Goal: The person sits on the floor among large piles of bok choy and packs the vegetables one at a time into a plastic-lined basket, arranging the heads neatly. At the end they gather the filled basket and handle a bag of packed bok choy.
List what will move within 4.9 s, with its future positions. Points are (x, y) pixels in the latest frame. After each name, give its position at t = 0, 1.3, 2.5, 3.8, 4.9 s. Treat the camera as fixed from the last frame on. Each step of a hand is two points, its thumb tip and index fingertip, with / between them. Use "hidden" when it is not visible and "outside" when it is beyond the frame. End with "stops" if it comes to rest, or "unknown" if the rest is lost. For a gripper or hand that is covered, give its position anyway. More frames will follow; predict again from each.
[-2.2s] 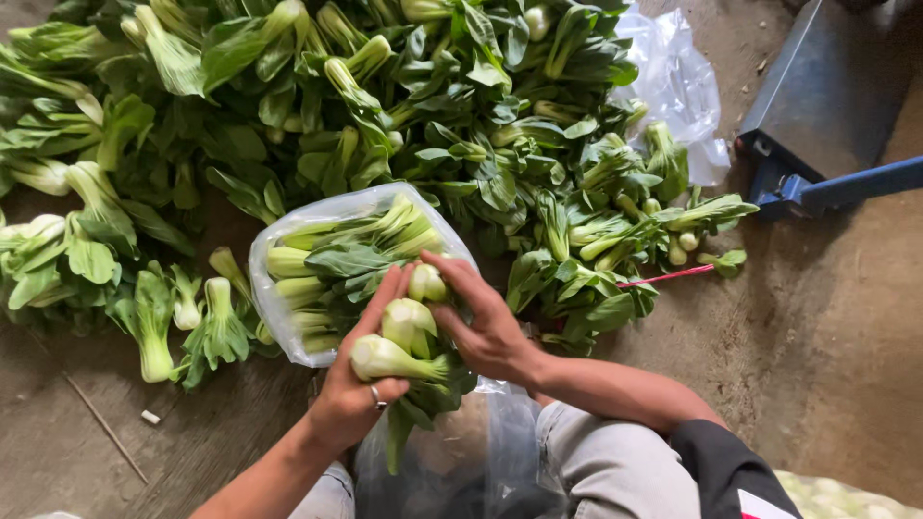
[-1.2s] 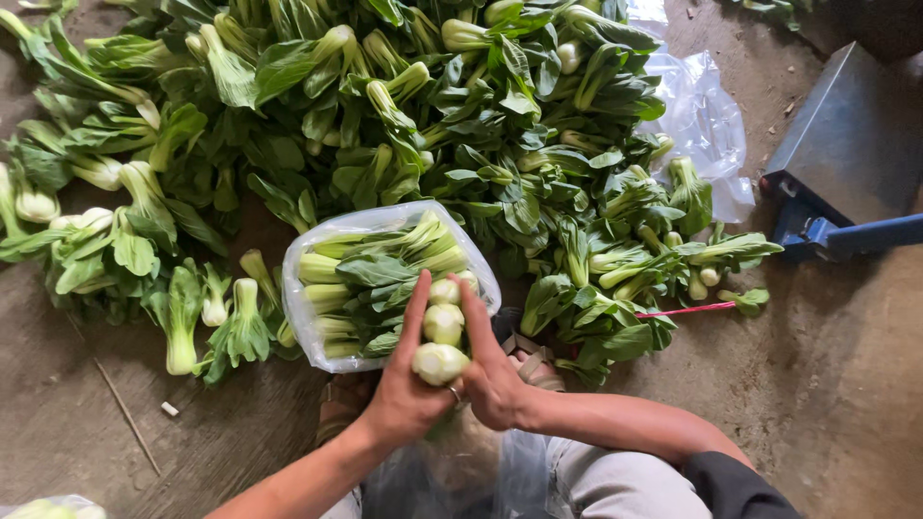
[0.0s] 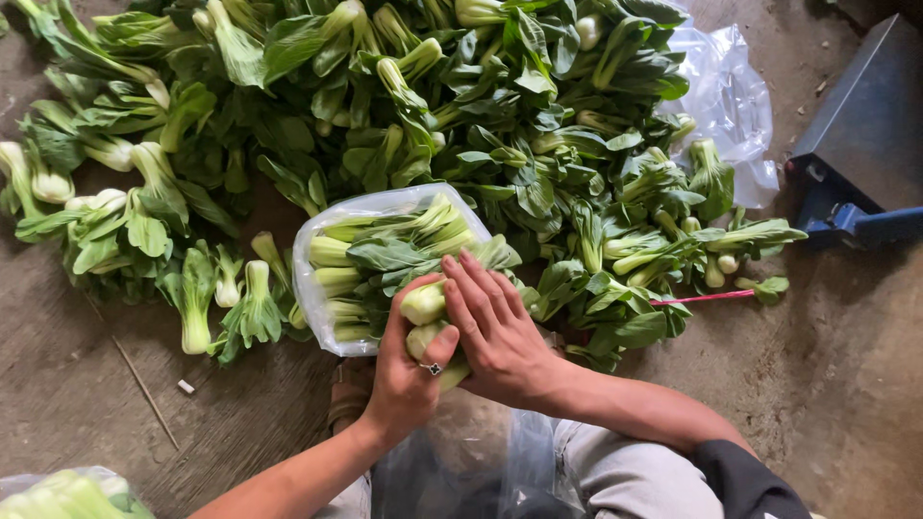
small bunch of bok choy: (440, 314) (489, 363) (423, 319) (475, 268) (362, 244)
left hand: (452, 333)/(439, 278) (490, 395)/(469, 299) (385, 295)/(398, 277) (361, 266)/(358, 232) (316, 203)/(318, 201)
right hand: (441, 360)/(446, 275) (502, 389)/(463, 370) (419, 384)/(437, 252) (456, 297)/(454, 231) (356, 240)/(330, 208)

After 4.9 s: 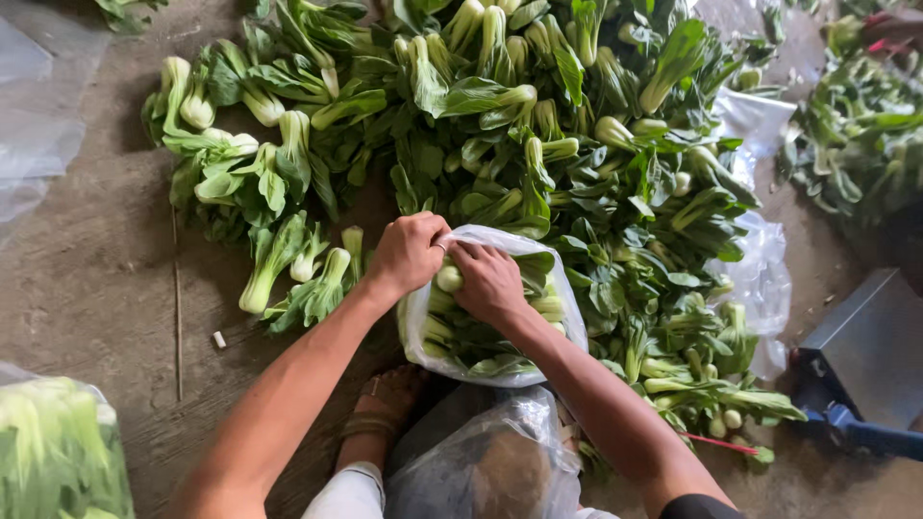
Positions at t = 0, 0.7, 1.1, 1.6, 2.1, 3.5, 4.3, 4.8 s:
open clear plastic bag of bok choy: (493, 307) (495, 313) (506, 305) (513, 311) (522, 332) (562, 320) stops
large bunch of bok choy: hidden hidden hidden hidden hidden (611, 383) (607, 395) (637, 419)
left hand: (442, 234)/(443, 233) (418, 257)/(413, 256) (425, 254)/(418, 260) (408, 263)/(401, 246) (431, 289)/(433, 267) (613, 367)/(612, 357) (628, 380)/(636, 372) (650, 449)/(669, 450)
right hand: (455, 277)/(447, 241) (427, 290)/(443, 244) (420, 282)/(441, 235) (420, 273)/(427, 239) (510, 321)/(510, 286) (657, 406)/(642, 371) (695, 384)/(716, 356) (631, 387)/(632, 369)

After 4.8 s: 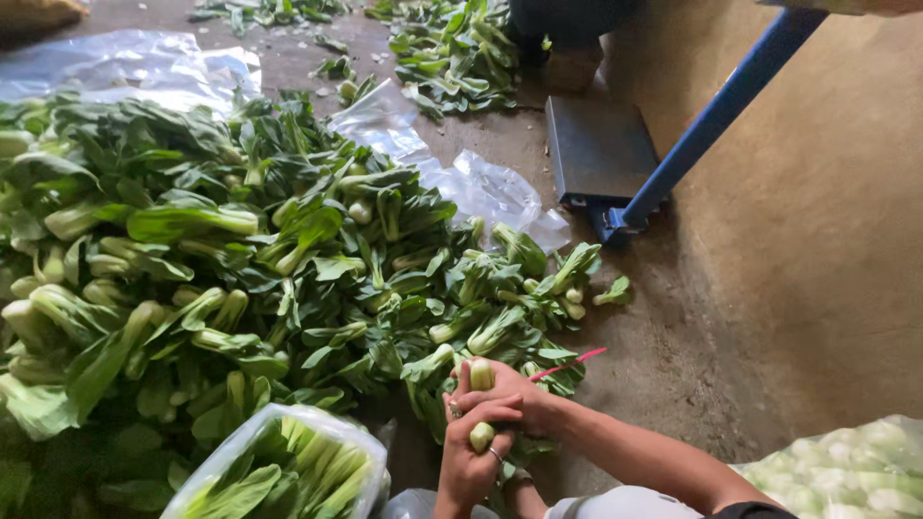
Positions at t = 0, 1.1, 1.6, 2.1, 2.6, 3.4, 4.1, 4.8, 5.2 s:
large bunch of bok choy: (483, 418) (476, 395) (460, 417) (424, 420) (403, 418) (446, 379) (449, 382) (443, 387) (451, 392)
left hand: (507, 434)/(516, 417) (485, 401)/(450, 369) (489, 402)/(466, 376) (435, 398)/(418, 385) (416, 399)/(393, 387) (457, 388)/(435, 359) (450, 396)/(433, 368) (458, 392)/(431, 369) (474, 398)/(453, 371)
right hand: (458, 400)/(452, 379) (500, 384)/(485, 338) (478, 414)/(453, 373) (494, 341)/(478, 321) (495, 358)/(483, 335) (467, 375)/(461, 337) (460, 386)/(463, 344) (459, 397)/(459, 356) (465, 399)/(456, 357)

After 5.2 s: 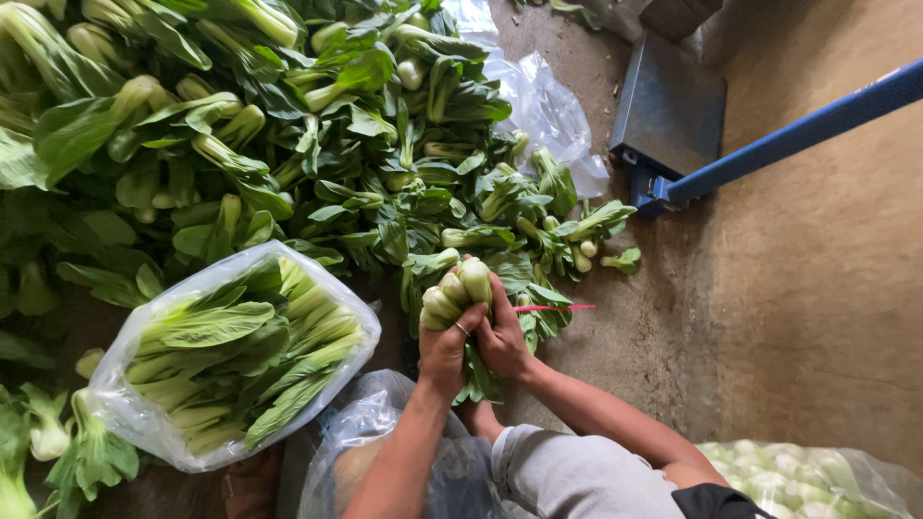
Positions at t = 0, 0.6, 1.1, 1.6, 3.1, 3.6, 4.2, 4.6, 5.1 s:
large bunch of bok choy: (457, 296) (389, 298) (425, 299) (414, 300) (436, 291) (453, 279) (453, 268) (451, 277) (442, 269)
left hand: (479, 309)/(465, 276) (411, 296)/(399, 279) (442, 302)/(429, 280) (429, 296)/(421, 275) (461, 302)/(451, 270) (457, 292)/(444, 265) (466, 278)/(449, 260) (466, 285)/(430, 267) (461, 290)/(417, 260)
right hand: (470, 307)/(474, 264) (472, 256)/(467, 235) (429, 275)/(429, 262) (505, 248)/(503, 197) (504, 254)/(492, 232) (478, 273)/(471, 256) (483, 250)/(484, 221) (482, 261)/(491, 231) (470, 284)/(480, 234)

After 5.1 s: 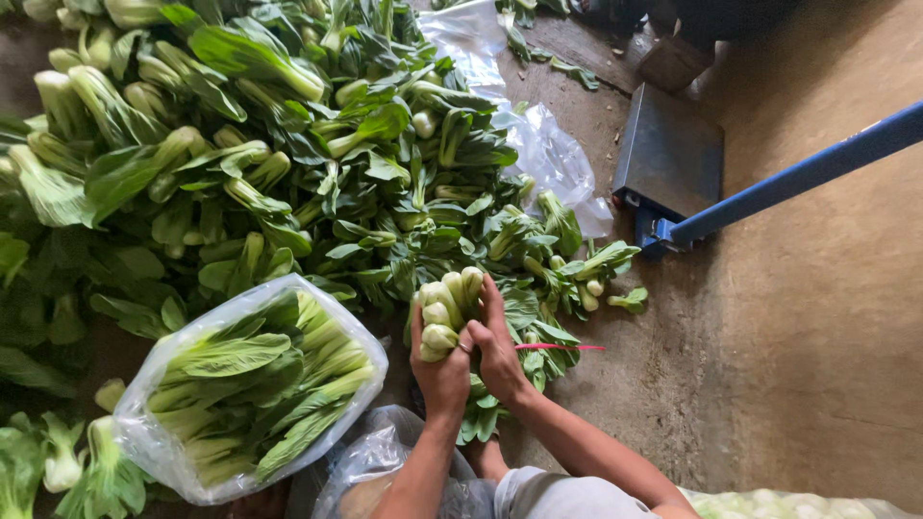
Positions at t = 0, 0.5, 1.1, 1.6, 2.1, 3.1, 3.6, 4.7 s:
open clear plastic bag of bok choy: (251, 389) (251, 389) (251, 389) (291, 351) (273, 361) (277, 371) (279, 366) (253, 352)
large bunch of bok choy: (448, 308) (463, 311) (441, 337) (230, 431) (224, 410) (192, 443) (218, 433) hidden
left hand: (467, 329)/(425, 299) (411, 337)/(451, 307) (189, 427)/(208, 383) (184, 419)/(181, 421) (174, 434)/(176, 442) (174, 455)/(171, 459) (178, 447)/(174, 449) (308, 388)/(335, 412)
right hand: (475, 324)/(485, 275) (444, 368)/(477, 276) (420, 372)/(398, 331) (262, 425)/(182, 424) (237, 384)/(184, 385) (238, 479)/(167, 486) (242, 465)/(198, 466) (292, 392)/(247, 389)

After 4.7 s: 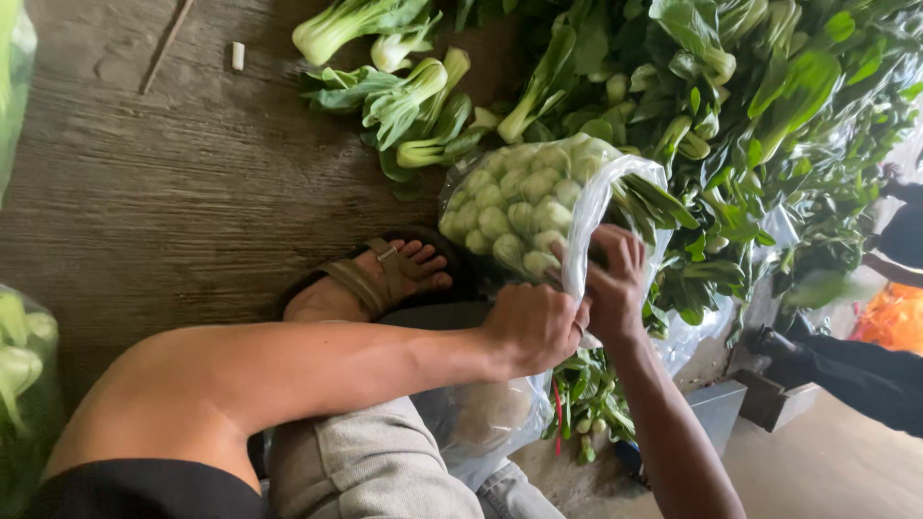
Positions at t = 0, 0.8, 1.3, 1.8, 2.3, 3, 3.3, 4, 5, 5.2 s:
open clear plastic bag of bok choy: (555, 216) (555, 222) (549, 227) stops
left hand: (587, 310)/(557, 331) (568, 337)/(533, 354) (559, 343)/(531, 354) (570, 350)/(546, 360) (572, 356)/(552, 362) (569, 351)/(549, 361) (570, 351)/(548, 363) (577, 339)/(541, 358) (571, 348)/(536, 363) (570, 346)/(538, 360)
right hand: (553, 280)/(557, 247) (516, 285)/(535, 252) (525, 288)/(530, 256) (552, 285)/(566, 255) (584, 294)/(588, 265) (553, 290)/(573, 267) (562, 282)/(566, 255) (540, 267)/(540, 249) (559, 262)/(563, 249) (538, 255)/(544, 245)

